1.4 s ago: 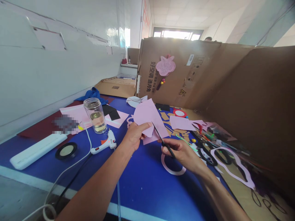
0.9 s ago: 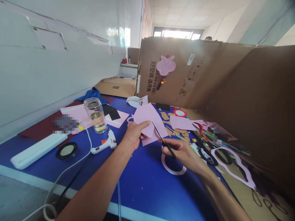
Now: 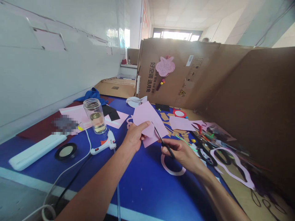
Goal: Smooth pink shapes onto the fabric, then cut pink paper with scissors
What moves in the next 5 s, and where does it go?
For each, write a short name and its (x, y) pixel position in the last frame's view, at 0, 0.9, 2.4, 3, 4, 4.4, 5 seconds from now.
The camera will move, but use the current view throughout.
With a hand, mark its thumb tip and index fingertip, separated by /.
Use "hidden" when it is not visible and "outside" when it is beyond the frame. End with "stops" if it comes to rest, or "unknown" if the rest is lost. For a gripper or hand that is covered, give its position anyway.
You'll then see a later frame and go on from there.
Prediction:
right hand: (159, 149)/(160, 150) (159, 149)/(159, 149) (158, 150)/(161, 152) (159, 148)/(156, 146) stops

